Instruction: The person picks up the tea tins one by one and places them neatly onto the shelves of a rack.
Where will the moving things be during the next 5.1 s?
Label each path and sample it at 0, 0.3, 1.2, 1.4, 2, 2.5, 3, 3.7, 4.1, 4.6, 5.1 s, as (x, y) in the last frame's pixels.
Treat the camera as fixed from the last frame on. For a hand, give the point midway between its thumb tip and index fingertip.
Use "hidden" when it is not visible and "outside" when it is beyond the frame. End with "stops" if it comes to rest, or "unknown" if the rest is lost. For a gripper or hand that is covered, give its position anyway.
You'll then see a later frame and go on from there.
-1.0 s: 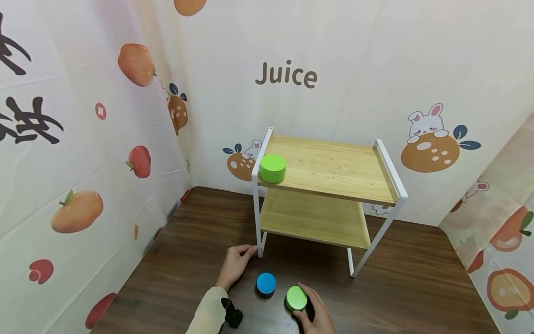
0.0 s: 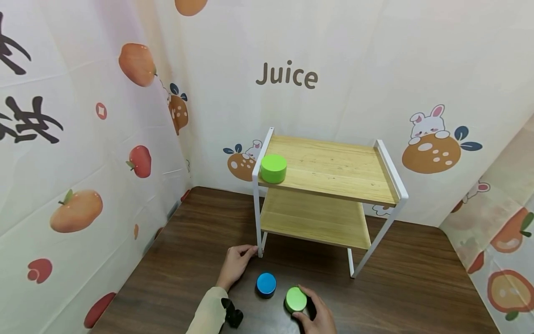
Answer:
green round tea tin: (296, 300) (296, 300) (295, 301) (295, 300) (296, 299) (297, 296) (299, 292) (300, 289) (298, 285) stops
right hand: (295, 304) (294, 304) (293, 304) (293, 304) (294, 302) (297, 298) (299, 294) (299, 291) (297, 287) stops

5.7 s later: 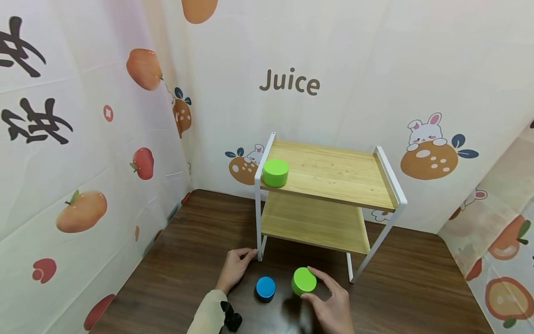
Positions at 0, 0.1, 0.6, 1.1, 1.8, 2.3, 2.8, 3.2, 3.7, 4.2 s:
green round tea tin: (304, 281) (305, 280) (309, 272) (313, 262) (315, 253) (314, 247) (316, 243) (318, 237) (322, 233) (323, 227)
right hand: (304, 284) (305, 283) (310, 275) (314, 266) (316, 256) (315, 249) (318, 246) (320, 240) (325, 235) (325, 229)

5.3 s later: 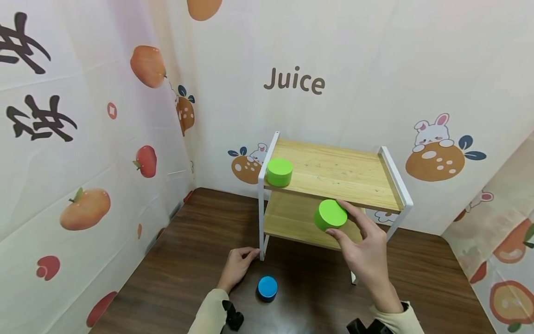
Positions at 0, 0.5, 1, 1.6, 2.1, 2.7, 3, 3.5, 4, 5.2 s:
green round tea tin: (330, 215) (334, 208) (335, 193) (335, 186) (333, 184) stops
right hand: (333, 218) (336, 210) (338, 194) (339, 184) (337, 181) (340, 180) (344, 188) (332, 229) (289, 275) (270, 290)

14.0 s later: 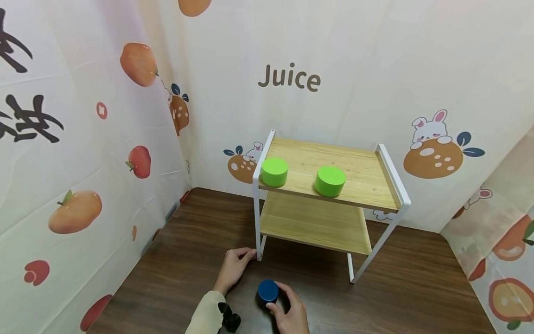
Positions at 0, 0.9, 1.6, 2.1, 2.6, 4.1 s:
blue round tea tin: (268, 293) (269, 293) (271, 291) (276, 289) (283, 283) (295, 279)
right hand: (268, 296) (269, 295) (272, 293) (277, 291) (285, 283) (298, 280)

